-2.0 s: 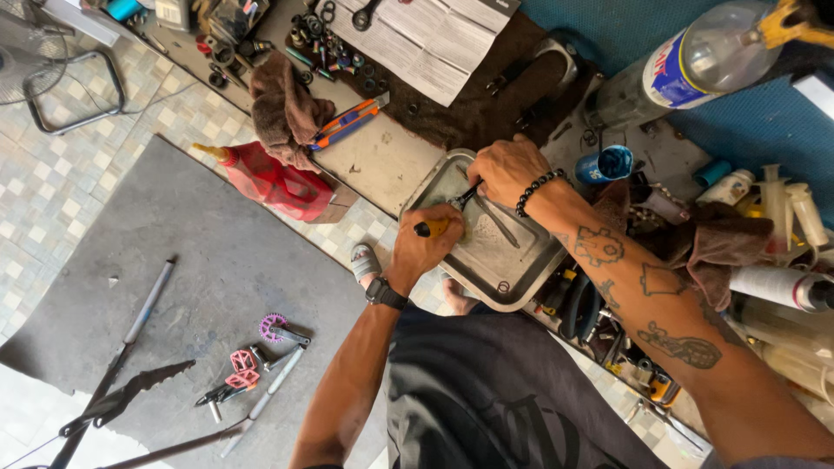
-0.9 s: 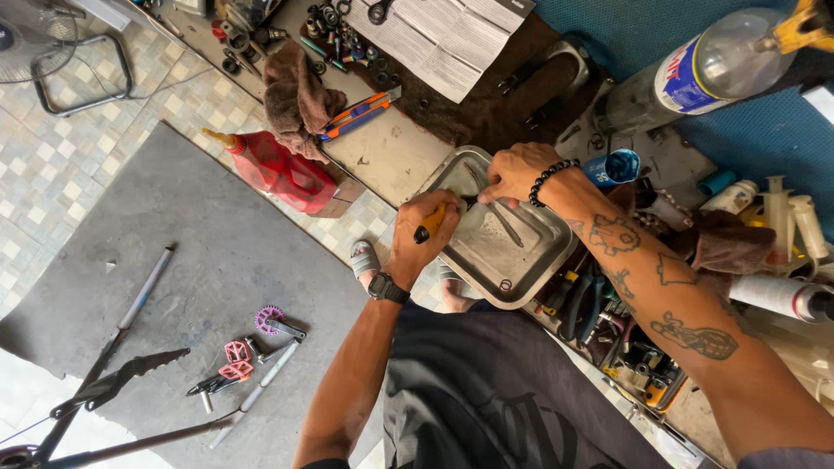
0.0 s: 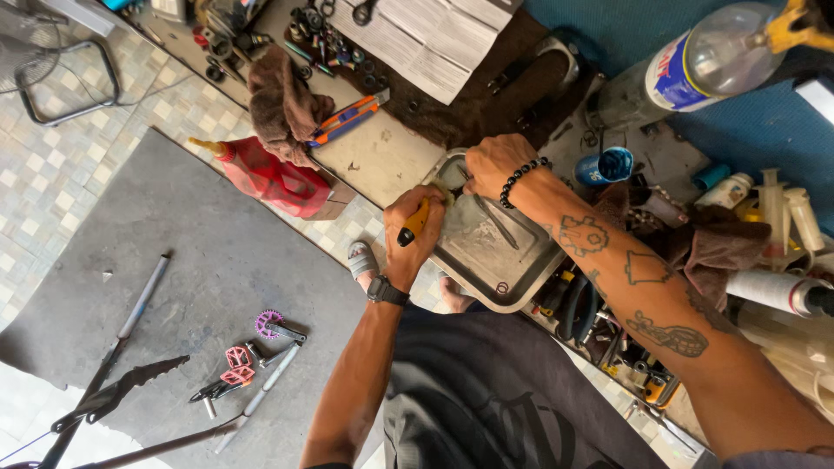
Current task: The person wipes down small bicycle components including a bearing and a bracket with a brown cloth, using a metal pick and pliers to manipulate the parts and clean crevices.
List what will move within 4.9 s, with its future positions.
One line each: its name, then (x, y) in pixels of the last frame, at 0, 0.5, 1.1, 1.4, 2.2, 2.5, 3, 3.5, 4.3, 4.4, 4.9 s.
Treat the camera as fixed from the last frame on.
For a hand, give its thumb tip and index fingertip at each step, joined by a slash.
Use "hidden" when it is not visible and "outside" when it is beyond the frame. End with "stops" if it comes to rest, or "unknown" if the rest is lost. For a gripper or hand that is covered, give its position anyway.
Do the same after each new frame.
yellow-handled paintbrush: (417, 221) (431, 227) (438, 228) (446, 236) (446, 233) (438, 242) (405, 210) stops
black bicycle link with bearings: (459, 191) (479, 206) (480, 203) (481, 206) (480, 209) (487, 224) (535, 209) (494, 244) (525, 237) (502, 240) (476, 375)
small brown cloth: (283, 106) (283, 106) (283, 106) (283, 106) (283, 106) (283, 106) (283, 106) (256, 91) (123, 151) (250, 193) (424, 290)
left hand: (436, 197)/(440, 192) (452, 212)/(455, 207) (459, 215)/(464, 212) (468, 225)/(471, 219) (466, 217)/(467, 213) (458, 235)/(451, 211) (358, 176)/(335, 165) (241, 54)/(250, 61) (157, 99)/(212, 106) (255, 140)/(293, 148) (439, 248)/(455, 256)
right hand: (467, 190)/(488, 179) (488, 201)/(500, 190) (486, 203)/(500, 190) (485, 203)/(497, 188) (486, 205)/(503, 188) (492, 220)/(506, 203) (538, 229)/(549, 221) (500, 259)/(511, 259) (516, 257)/(522, 255) (493, 271)/(502, 260) (473, 391)/(489, 370)

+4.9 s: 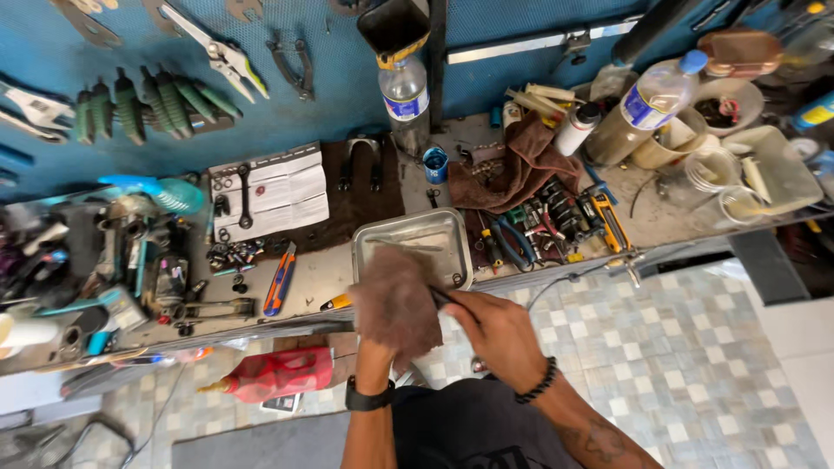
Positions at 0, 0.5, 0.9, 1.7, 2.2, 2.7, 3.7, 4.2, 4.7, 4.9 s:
black bicycle link with bearings: (444, 298) (462, 317) (432, 388) (385, 414) hidden hidden hidden hidden hidden (336, 435)
small brown cloth: (396, 302) (431, 310) (386, 356) (368, 423) (362, 431) (345, 449) (343, 447) (348, 438) (349, 434) (335, 451)
metal air blow gun with thin nozzle: (631, 270) (631, 270) (631, 270) (621, 285) (380, 430) (348, 460) (338, 458) stops
left hand: (385, 276)/(401, 276) (400, 292)/(413, 292) (401, 299)/(413, 299) (329, 384)/(363, 377) (322, 400)/(348, 395) (322, 409)/(339, 412) (318, 411)/(333, 414) (318, 411)/(334, 419) (320, 408)/(334, 417) (369, 412)/(326, 420)
right hand: (449, 305)/(450, 291) (470, 321)/(465, 330) (460, 353)/(459, 363) (616, 264)/(628, 252) (420, 412)/(431, 392) (399, 425)/(412, 401) (387, 416)/(402, 397) (388, 417)/(400, 397) (387, 417)/(400, 401) (392, 423)/(402, 405)

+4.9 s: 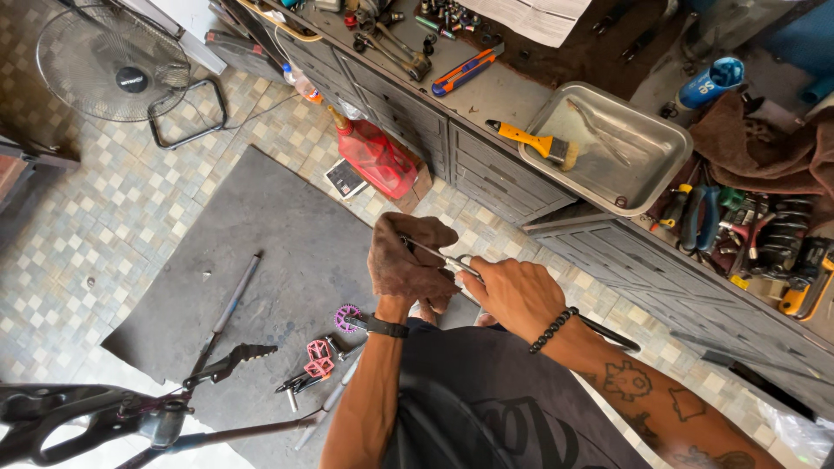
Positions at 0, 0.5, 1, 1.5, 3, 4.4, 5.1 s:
left hand: (455, 258)/(416, 232) (455, 265)/(421, 223) (457, 266)/(432, 231) (451, 264)/(435, 235) (437, 237)/(444, 228) (451, 253)/(433, 227) (446, 242)/(447, 231)

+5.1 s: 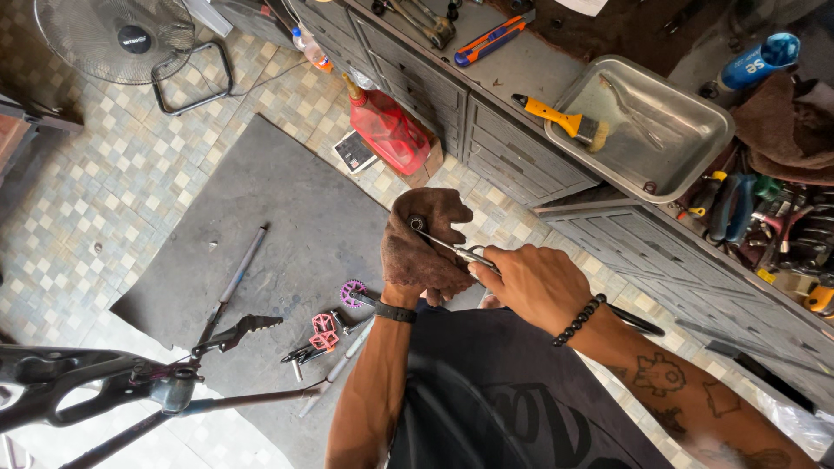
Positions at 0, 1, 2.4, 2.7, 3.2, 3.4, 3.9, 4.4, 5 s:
left hand: (452, 223)/(453, 212) (459, 242)/(430, 203) (470, 239)/(449, 206) (473, 241)/(447, 208) (466, 226)/(446, 209) (467, 229)/(451, 211) (458, 220)/(440, 203) stops

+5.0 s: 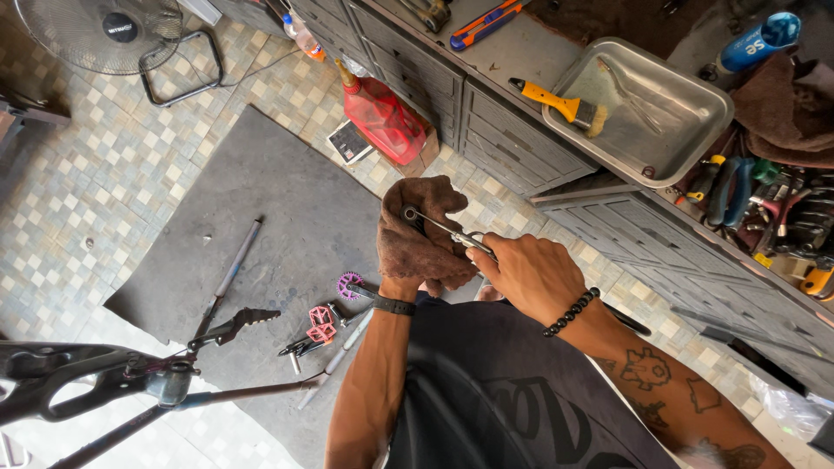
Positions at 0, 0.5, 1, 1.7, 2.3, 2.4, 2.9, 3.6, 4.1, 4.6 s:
black bicycle link with bearings: (418, 225) (415, 225) (418, 236) (425, 258) (430, 233) (427, 229) (396, 215) (421, 230) (516, 209) (596, 219)
small brown cloth: (421, 234) (416, 233) (460, 252) (407, 266) (383, 235) (377, 231) (322, 210) (296, 215) (417, 263) (488, 235)
metal air blow gun with thin nozzle: (469, 241) (471, 240) (474, 248) (479, 261) (470, 233) (474, 230) (421, 228) (449, 248) (535, 234) (807, 270)
left hand: (450, 214)/(434, 193) (435, 206)/(429, 204) (478, 248)/(471, 232) (418, 235)/(402, 198) (374, 234)/(378, 198) (352, 228)/(369, 196) (354, 195)/(364, 191) (347, 235)/(319, 154) (444, 280)/(442, 230) (547, 233)/(525, 224)

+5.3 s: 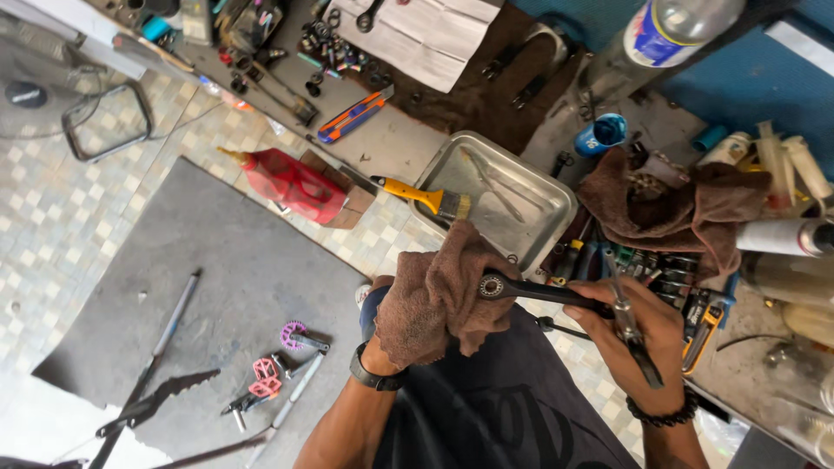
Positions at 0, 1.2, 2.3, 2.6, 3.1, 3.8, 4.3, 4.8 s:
black bicycle link with bearings: (545, 293) (494, 294) (427, 306) (395, 294) (358, 289) (356, 283) (337, 296) (356, 282)
small brown cloth: (440, 294) (456, 280) (379, 307) (369, 307) (341, 303) (342, 296) (322, 309) (341, 297)
metal air blow gun with thin nozzle: (624, 315) (538, 283) (485, 306) (445, 295) (416, 285) (401, 287) (395, 276) (400, 274)
left hand: (481, 294)/(490, 246) (491, 288)/(454, 221) (407, 315)/(367, 275) (384, 295)/(346, 260) (358, 275)/(345, 263) (389, 288)/(354, 254) (367, 282)/(331, 259) (369, 276)/(353, 255)
right hand: (568, 307)/(578, 283) (522, 306)/(515, 328) (449, 323)/(465, 304) (436, 331)/(458, 293) (414, 310)/(441, 289) (404, 304)/(437, 291) (401, 291)/(430, 278) (406, 290)/(426, 273)

